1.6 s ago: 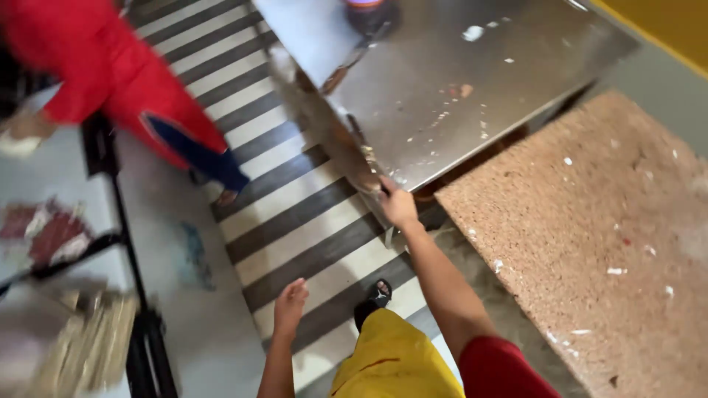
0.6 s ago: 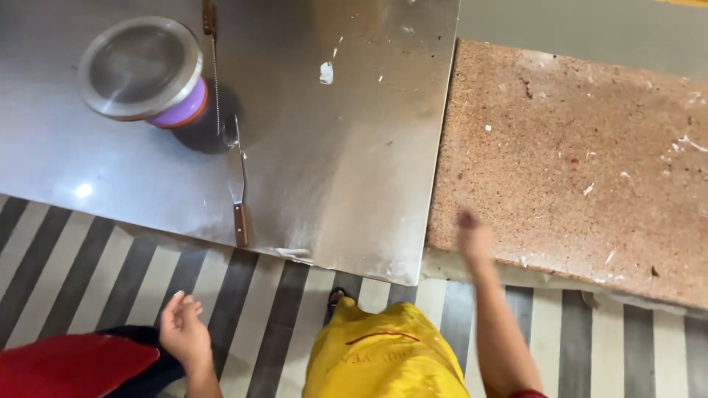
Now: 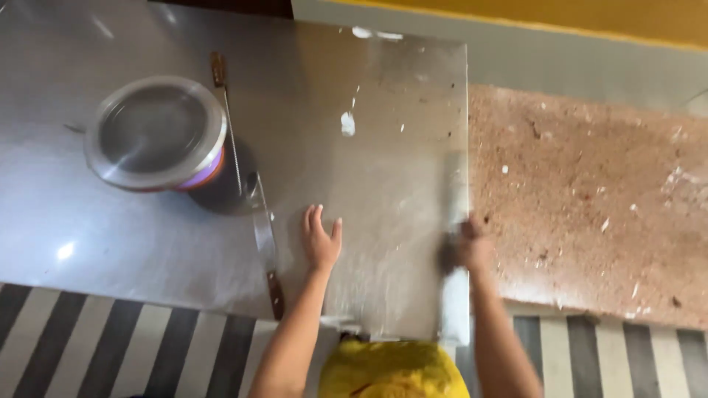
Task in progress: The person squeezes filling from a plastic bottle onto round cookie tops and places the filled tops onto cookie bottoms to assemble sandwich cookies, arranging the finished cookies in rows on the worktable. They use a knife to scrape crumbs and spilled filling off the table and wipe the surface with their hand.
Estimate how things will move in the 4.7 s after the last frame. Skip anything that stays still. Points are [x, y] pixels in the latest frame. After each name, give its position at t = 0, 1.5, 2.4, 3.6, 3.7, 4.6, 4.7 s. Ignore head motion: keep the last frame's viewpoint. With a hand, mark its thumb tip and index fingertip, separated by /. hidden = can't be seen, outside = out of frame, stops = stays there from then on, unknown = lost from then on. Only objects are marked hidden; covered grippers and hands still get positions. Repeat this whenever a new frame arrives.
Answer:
long black-handled palette knife: [467, 205] [421, 62] [515, 273] [523, 180] [587, 184] [532, 115] [574, 124]
left hand: [332, 216]/[314, 203] [337, 184]/[312, 178] [320, 198]/[299, 193] [479, 207]/[461, 189] [473, 199]/[458, 181] [516, 133]/[504, 117] [535, 133]/[524, 115]
right hand: [418, 220]/[423, 210] [415, 94]/[415, 93] [530, 316]/[532, 298] [537, 215]/[533, 218] [568, 209]/[564, 211] [541, 143]/[539, 139] [568, 145]/[563, 148]

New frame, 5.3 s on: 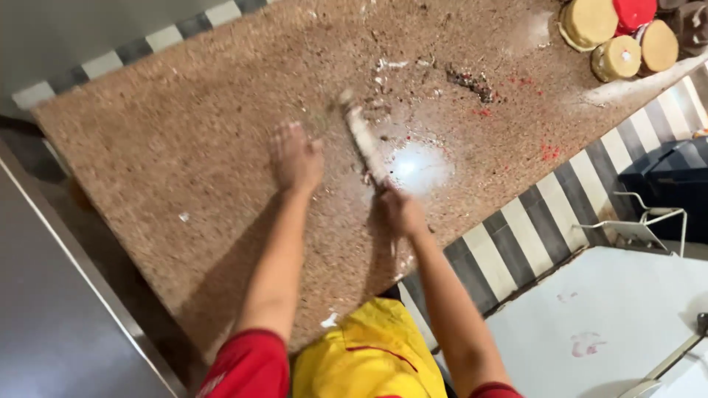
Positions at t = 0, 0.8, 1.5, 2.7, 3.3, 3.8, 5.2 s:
long black-handled palette knife: [370, 155] [463, 185] [469, 118] [440, 79] [516, 73] [496, 129] [625, 60]
left hand: [316, 143]/[292, 125] [409, 211]/[370, 216] [463, 162]/[417, 151] [339, 42]/[303, 32] [466, 124]/[445, 120] [473, 117]/[448, 105] [452, 150]/[424, 145]
right hand: [385, 201]/[384, 186] [484, 221]/[484, 207] [496, 143]/[497, 128] [484, 65]/[471, 55] [546, 89]/[537, 82] [525, 142]/[512, 136] [634, 102]/[632, 89]

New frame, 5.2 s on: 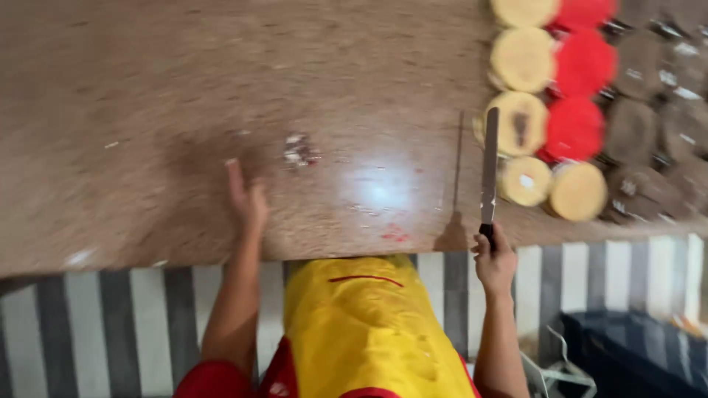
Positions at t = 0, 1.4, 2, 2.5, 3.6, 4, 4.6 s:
long black-handled palette knife: [489, 186] [624, 159] [458, 178] [331, 203] [585, 137] [394, 180] [366, 204]
left hand: [259, 179]/[234, 159] [299, 193]/[272, 172] [262, 196]/[235, 182] [318, 156]/[291, 131] [265, 212]/[237, 199] [287, 170]/[261, 155] [313, 159]/[295, 140]
right hand: [477, 235]/[483, 221] [593, 192]/[609, 181] [475, 229]/[476, 214] [343, 223]/[339, 219] [571, 189]/[579, 174] [411, 220]/[412, 208] [384, 237]/[377, 226]

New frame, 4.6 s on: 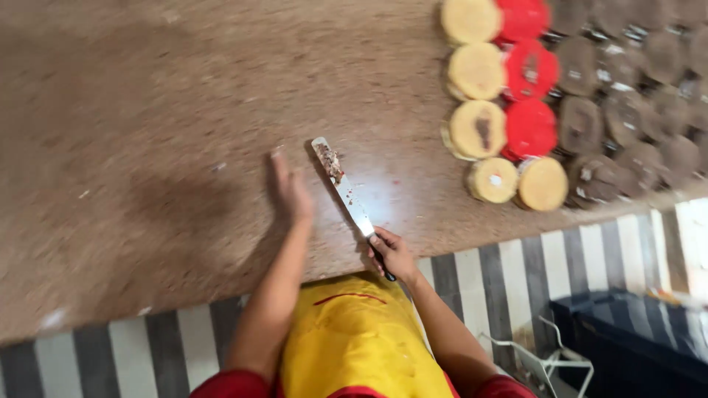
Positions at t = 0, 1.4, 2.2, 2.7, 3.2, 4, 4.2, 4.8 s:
long black-handled palette knife: [353, 208] [395, 164] [357, 200] [321, 225] [466, 199] [417, 168] [385, 113] [338, 100]
left hand: [297, 169]/[276, 152] [191, 220]/[154, 222] [279, 170]/[255, 152] [317, 164]/[294, 150] [470, 141]/[445, 113] [172, 216]/[129, 222] [140, 157]/[81, 163] [260, 46]/[231, 10]
right hand: [374, 238]/[366, 229] [405, 199]/[406, 191] [363, 236]/[367, 229] [326, 242]/[319, 242] [469, 222]/[463, 220] [415, 193]/[419, 187] [384, 138]/[388, 135] [365, 121]/[368, 114]

